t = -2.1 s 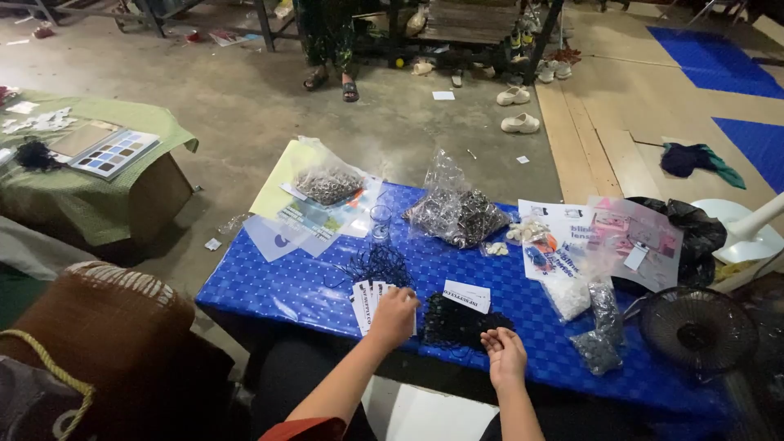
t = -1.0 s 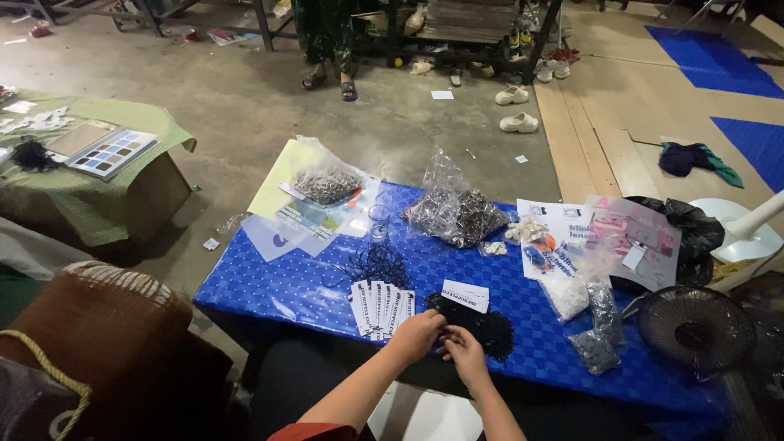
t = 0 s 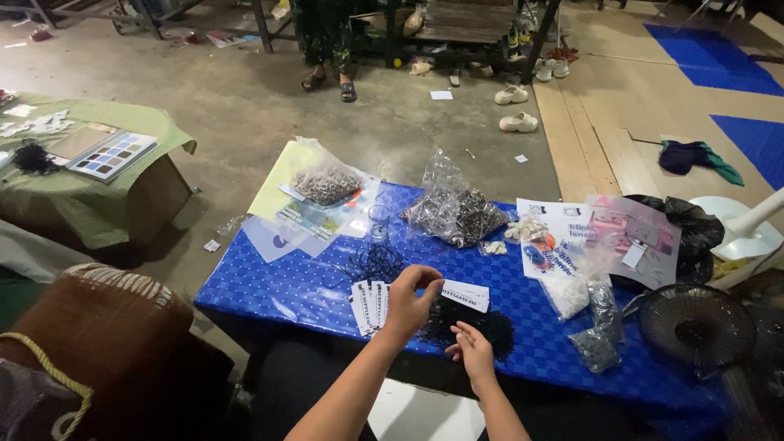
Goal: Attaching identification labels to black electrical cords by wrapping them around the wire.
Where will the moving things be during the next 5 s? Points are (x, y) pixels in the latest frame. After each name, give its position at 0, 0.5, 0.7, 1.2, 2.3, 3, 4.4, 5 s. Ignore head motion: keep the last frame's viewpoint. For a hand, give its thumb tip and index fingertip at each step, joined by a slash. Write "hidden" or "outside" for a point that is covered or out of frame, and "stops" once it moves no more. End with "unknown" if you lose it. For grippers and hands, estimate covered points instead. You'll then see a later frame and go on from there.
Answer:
white printed label tag: (467, 295) (467, 295) (467, 295) (467, 295) (474, 296) (473, 296) (457, 333) (429, 354)
thin black cord: (446, 306) (460, 309) (459, 318) (478, 334) (504, 331) (503, 332) (478, 322) (461, 332)
left hand: (441, 280)/(441, 280) (447, 301)/(449, 295) (452, 308)/(454, 304) (467, 347)/(472, 344) (447, 295)/(459, 288) (452, 296)/(459, 288) (456, 352)/(453, 313) (427, 372)/(429, 331)
right hand: (459, 333)/(457, 322) (469, 337)/(468, 320) (469, 328)/(459, 332) (501, 321)/(500, 316) (512, 328)/(509, 327) (509, 330)/(507, 327) (492, 321)/(481, 324) (472, 332)/(466, 335)

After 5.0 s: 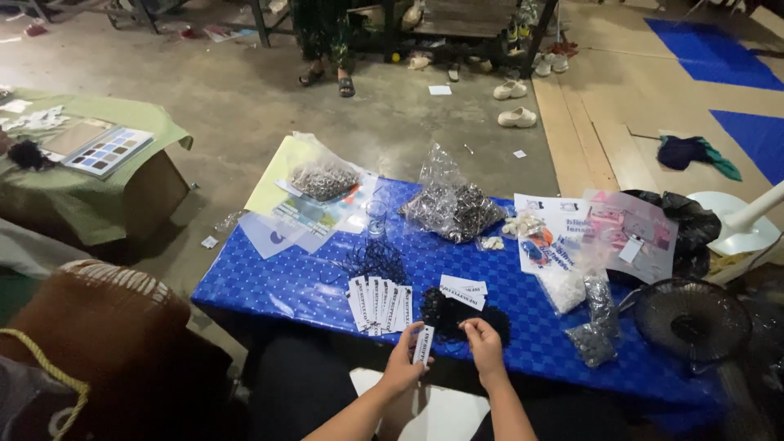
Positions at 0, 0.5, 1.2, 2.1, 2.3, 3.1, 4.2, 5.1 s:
white printed label tag: (423, 347) (433, 351) (432, 352) (428, 350) (428, 347) (419, 344) (442, 382) (447, 390)
thin black cord: (456, 325) (446, 335) (443, 337) (436, 338) (435, 335) (441, 337) hidden hidden
left hand: (422, 365)/(423, 324) (425, 368)/(434, 331) (428, 367)/(437, 333) (424, 356)/(434, 336) (423, 353)/(438, 335) (427, 339)/(418, 353) (453, 368)/(450, 369) (448, 383)/(464, 364)
right hand: (467, 325)/(460, 328) (449, 335)/(450, 344) (444, 341)/(446, 350) (435, 339)/(442, 351) (437, 338)/(437, 339) (455, 328)/(456, 329) (513, 321)/(514, 320) (507, 320)/(508, 319)

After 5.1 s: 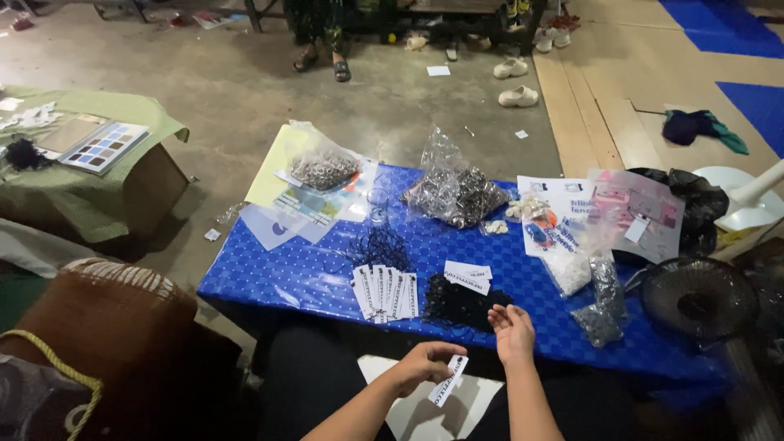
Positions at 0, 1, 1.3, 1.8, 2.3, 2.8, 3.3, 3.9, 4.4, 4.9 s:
white printed label tag: (448, 380) (403, 274) (398, 279) hidden hidden hidden hidden hidden hidden hidden
thin black cord: hidden hidden hidden hidden hidden (452, 320) (444, 317) (498, 309) (490, 308) (487, 312)
left hand: (449, 372)/(466, 353) (406, 275)/(403, 248) (398, 277)/(400, 252) (396, 283)/(403, 266) (436, 310)/(436, 303) (440, 316)/(438, 313) (425, 319)/(432, 317) (433, 301)/(439, 301) (456, 281)/(462, 274) (453, 281)/(457, 275)
right hand: (508, 307)/(509, 306) (503, 308)/(503, 310) (503, 311)/(503, 310) (498, 312)/(499, 309) (492, 312)/(493, 308) (473, 314)/(471, 308) (465, 310)/(462, 299) (510, 309)/(515, 302) (495, 307)/(499, 307) (493, 309)/(493, 309)

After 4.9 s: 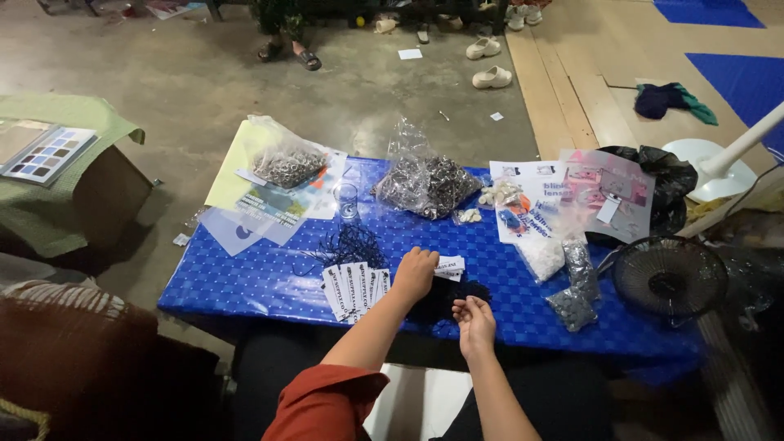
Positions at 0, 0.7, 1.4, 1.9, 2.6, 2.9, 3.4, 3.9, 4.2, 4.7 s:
white printed label tag: (448, 268) (416, 332) (414, 327) (414, 327) (413, 323) (413, 320) (409, 317) (407, 314) (429, 335) (428, 369)
thin black cord: (463, 301) (423, 311) (422, 318) (425, 314) (420, 318) (421, 317) (434, 311) (446, 305) hidden hidden
left hand: (429, 273)/(432, 266) (418, 337)/(424, 313) (413, 334)/(421, 315) (405, 336)/(420, 311) (416, 320)/(416, 327) (414, 319)/(408, 333) (412, 315)/(411, 326) (411, 311)/(406, 328) (426, 335)/(431, 326) (434, 362)/(451, 351)
right hand: (469, 298)/(470, 298) (425, 315)/(420, 311) (424, 319)/(423, 325) (422, 316)/(428, 314) (421, 314)/(425, 315) (423, 314)/(425, 314) (457, 300)/(460, 300) (490, 295)/(492, 295) (502, 298)/(504, 297) (496, 298)/(499, 297)

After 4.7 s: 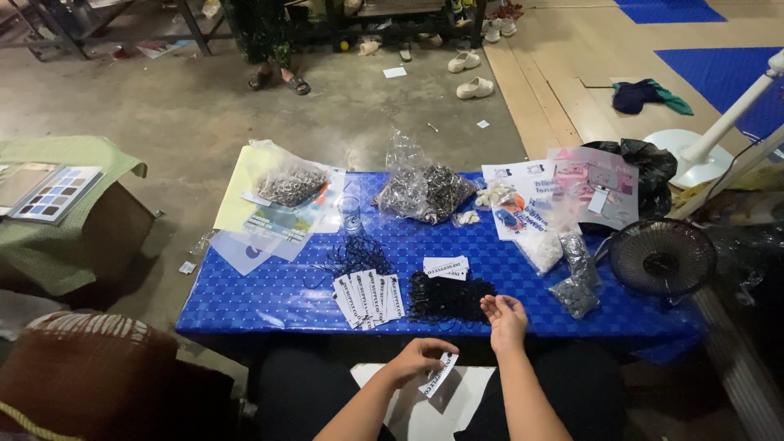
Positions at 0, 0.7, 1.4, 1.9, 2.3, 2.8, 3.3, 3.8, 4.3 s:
white printed label tag: (437, 374) (358, 267) (360, 298) hidden hidden hidden hidden hidden hidden
thin black cord: hidden hidden hidden hidden hidden (421, 305) (423, 317) (447, 309) (481, 301)
left hand: (443, 365)/(458, 353) (353, 271)/(354, 242) (353, 295)/(362, 277) (364, 296)/(373, 273) (413, 314)/(415, 305) (416, 313)/(414, 307) (422, 322)/(425, 316) (419, 329)/(422, 323) (421, 309)/(429, 307)
right hand: (497, 297)/(500, 296) (492, 297)/(495, 297) (488, 298)/(489, 297) (483, 299)/(485, 298) (476, 302)/(478, 300) (469, 305)/(471, 302) (428, 319)/(420, 309) (482, 298)/(479, 288) (493, 297)/(496, 296)

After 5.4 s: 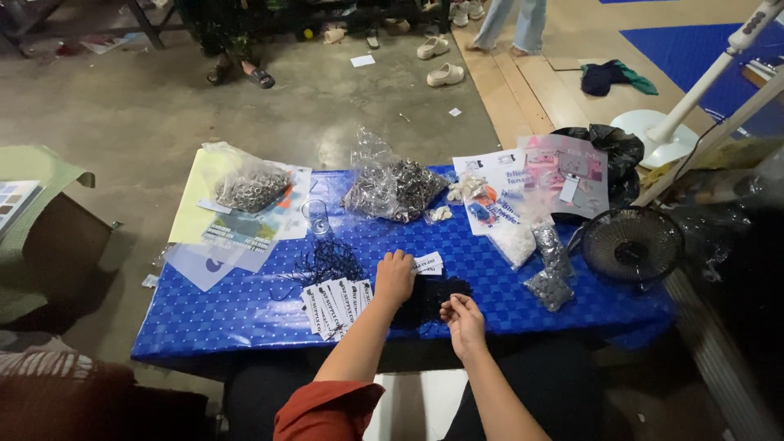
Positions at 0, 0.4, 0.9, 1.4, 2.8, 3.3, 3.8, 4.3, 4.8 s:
white printed label tag: (428, 266) (428, 274) (418, 324) (402, 336) (395, 332) (398, 334) (395, 332) (408, 339) (427, 358)
thin black cord: (451, 300) (447, 299) (425, 311) (411, 324) (404, 327) (414, 324) (428, 315) hidden hidden
left hand: (412, 276)/(408, 262) (424, 287)/(420, 276) (417, 345)/(427, 315) (394, 346)/(410, 322) (402, 330)/(398, 341) (404, 333)/(402, 340) (401, 332)/(402, 331) (408, 340)/(412, 337) (420, 356)/(437, 343)
right hand: (453, 297)/(453, 296) (450, 296)/(448, 296) (426, 312)/(424, 321) (414, 326)/(416, 336) (404, 324)/(407, 327) (424, 311)/(422, 312) (464, 293)/(463, 294) (479, 293)/(479, 293) (476, 295)/(475, 294)

